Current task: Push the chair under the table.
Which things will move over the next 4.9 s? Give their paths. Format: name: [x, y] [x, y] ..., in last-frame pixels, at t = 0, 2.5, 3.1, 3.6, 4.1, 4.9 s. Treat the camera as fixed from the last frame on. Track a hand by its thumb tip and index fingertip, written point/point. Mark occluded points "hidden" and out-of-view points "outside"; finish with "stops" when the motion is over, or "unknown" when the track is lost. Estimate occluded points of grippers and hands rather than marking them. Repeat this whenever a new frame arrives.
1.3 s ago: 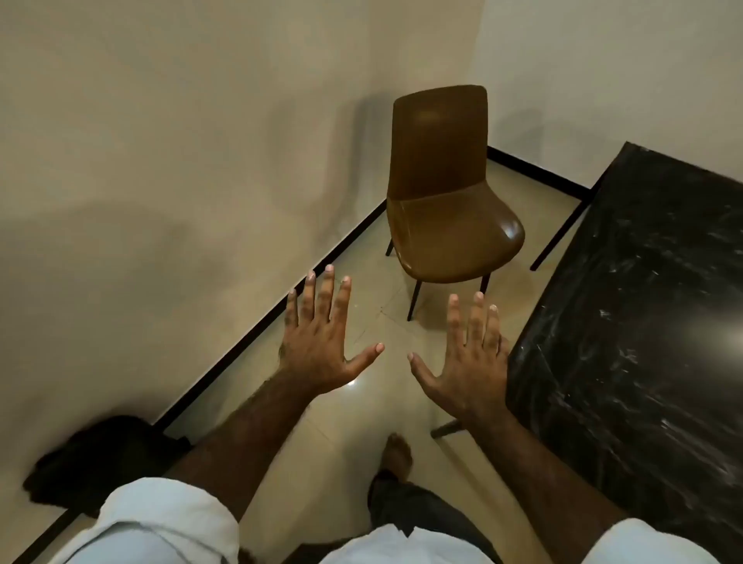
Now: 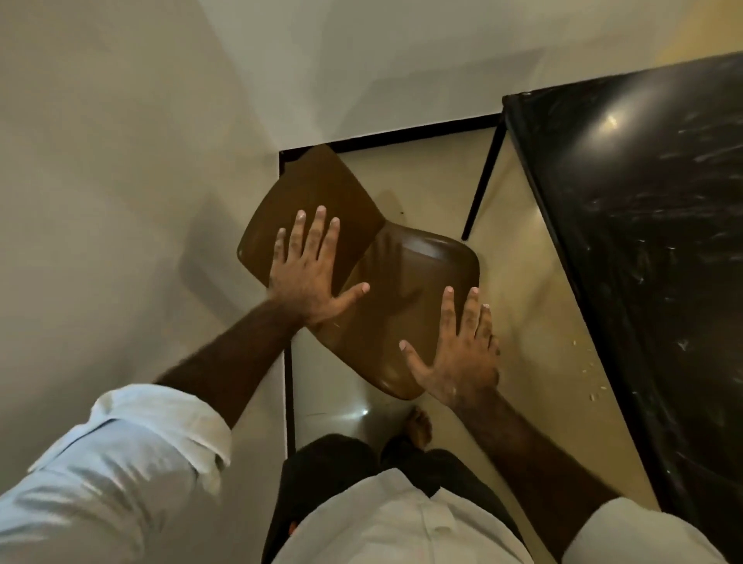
brown chair with black legs: [366, 265] hidden hidden [508, 302] [510, 283] [509, 280]

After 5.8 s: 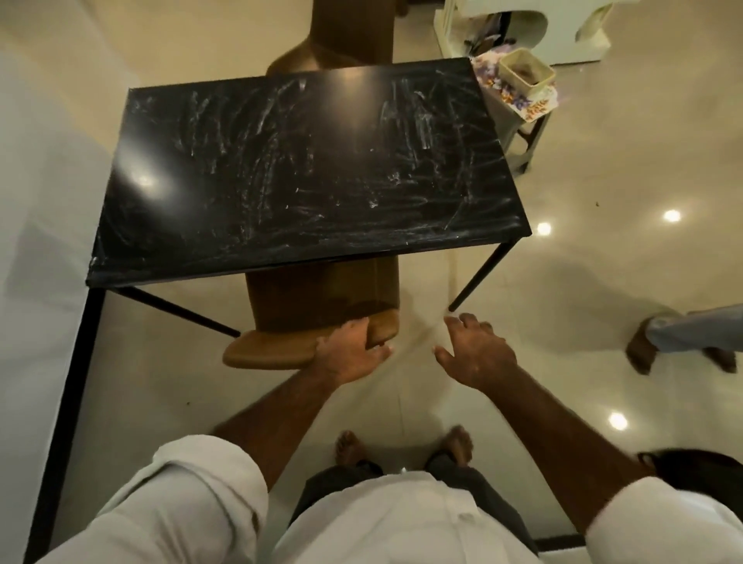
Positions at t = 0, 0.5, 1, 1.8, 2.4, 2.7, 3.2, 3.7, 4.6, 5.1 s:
brown chair with black legs: [319, 323] [374, 304] hidden hidden hidden hidden hidden hidden hidden hidden
left hand: [395, 345]/[371, 321] [510, 323]/[480, 279] [662, 189]/[629, 146] outside/[713, 34] outside outside outside outside outside outside/[373, 16]
right hand: [430, 345]/[447, 315] [573, 322]/[585, 292] [700, 189]/[735, 167] outside outside outside outside outside outside outside

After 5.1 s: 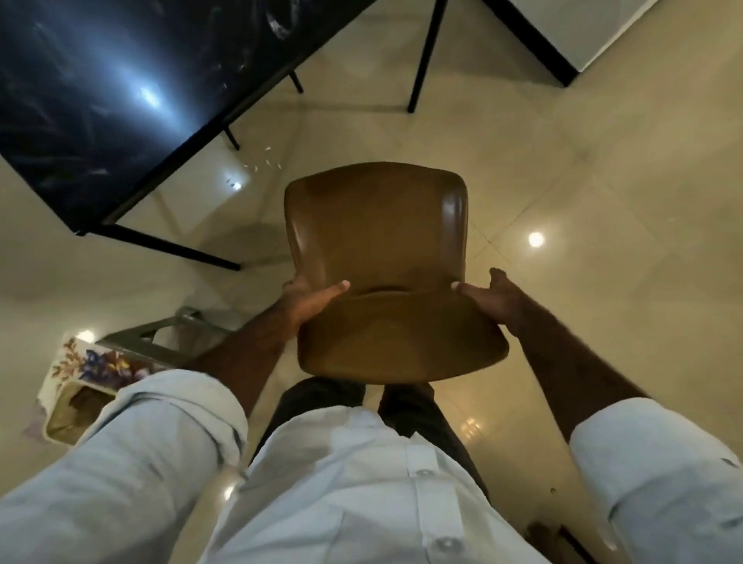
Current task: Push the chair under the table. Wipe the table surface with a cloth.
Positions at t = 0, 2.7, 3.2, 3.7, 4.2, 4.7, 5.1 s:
brown chair with black legs: [385, 285] [360, 170] [363, 187] [362, 186] [342, 161] [311, 118] [311, 118]
left hand: [352, 279]/[321, 271] [300, 123]/[298, 144] [299, 133]/[298, 153] [296, 127]/[294, 150] [342, 73]/[318, 102] [369, 123]/[324, 100] [355, 249]/[305, 250]
right hand: [451, 285]/[491, 275] outside/[386, 6] unknown

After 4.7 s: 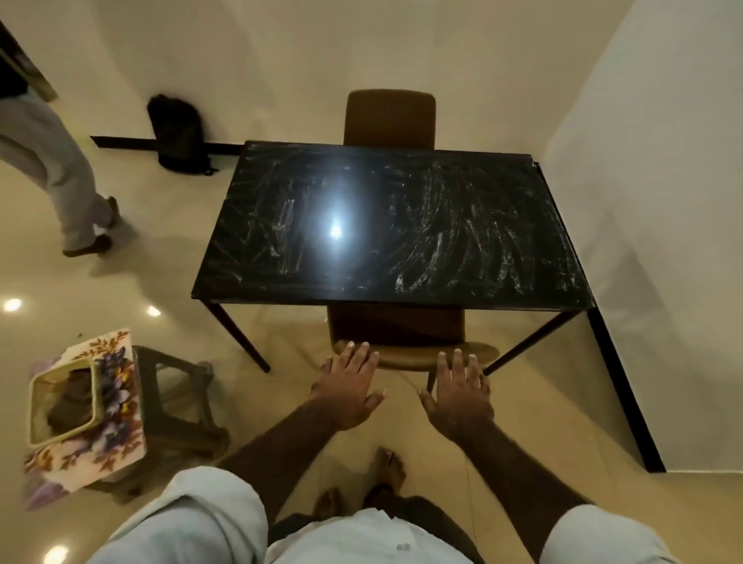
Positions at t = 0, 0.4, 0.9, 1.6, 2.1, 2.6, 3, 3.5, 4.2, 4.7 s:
left hand: [387, 387]/[374, 348] [299, 467]/[274, 430] outside outside outside outside outside [0, 135]/[40, 120] [90, 167]/[141, 164] [75, 249]/[109, 277]
right hand: [419, 385]/[445, 349] [308, 475]/[326, 419] outside/[128, 490] outside outside outside outside [16, 151]/[56, 150] [82, 191]/[90, 212] [58, 266]/[22, 305]

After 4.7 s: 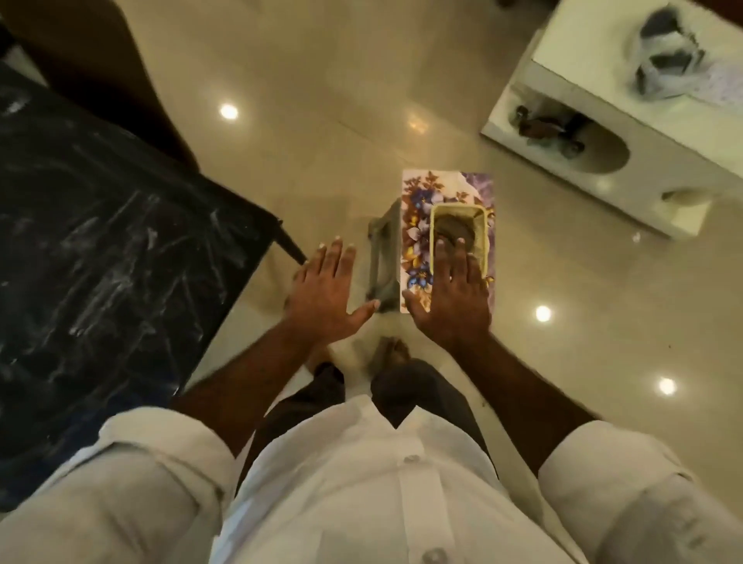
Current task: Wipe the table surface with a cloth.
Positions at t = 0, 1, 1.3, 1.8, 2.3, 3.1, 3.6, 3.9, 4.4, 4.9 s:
folded brown cloth: [457, 234] [452, 233] [460, 227] [300, 228] [145, 208] [179, 251] [153, 209] [202, 226] [172, 262] [134, 281]
left hand: [381, 299]/[348, 241] [435, 266]/[440, 233] [431, 254]/[428, 218] [269, 270]/[223, 228] [133, 309]/[73, 287] [152, 309]/[102, 296] [153, 307]/[103, 296] [152, 306]/[102, 295] [117, 327]/[65, 315] [101, 347]/[51, 335]
right hand: [407, 288]/[446, 244] [451, 240]/[458, 243] [463, 226]/[476, 222] [294, 213]/[295, 197] [159, 222]/[145, 189] [181, 283]/[154, 249] [131, 238]/[120, 204] [190, 254]/[179, 216] [168, 295]/[148, 258] [118, 314]/[106, 274]

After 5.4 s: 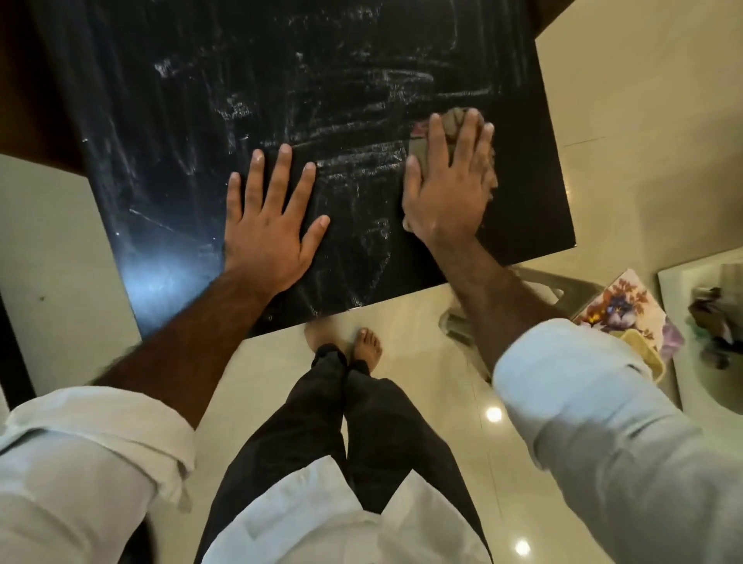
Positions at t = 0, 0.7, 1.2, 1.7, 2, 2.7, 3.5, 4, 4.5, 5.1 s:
folded brown cloth: [452, 154] [413, 147] [432, 183] [376, 248] [368, 169] [298, 227] [235, 231] [236, 278] [269, 252] [152, 158]
left hand: [324, 212]/[303, 158] [311, 208]/[291, 156] [247, 210]/[224, 157] [244, 208]/[222, 155] [242, 208]/[220, 156] [354, 253]/[317, 202] [271, 253]/[246, 201] [272, 304]/[252, 253] [308, 282]/[293, 228] [195, 167]/[156, 116]
right hand: [411, 156]/[443, 115] [373, 155]/[399, 112] [394, 180]/[425, 142] [343, 269]/[363, 220] [328, 174]/[359, 134] [408, 176]/[430, 148] [380, 189]/[392, 144] [356, 184]/[358, 141] stops

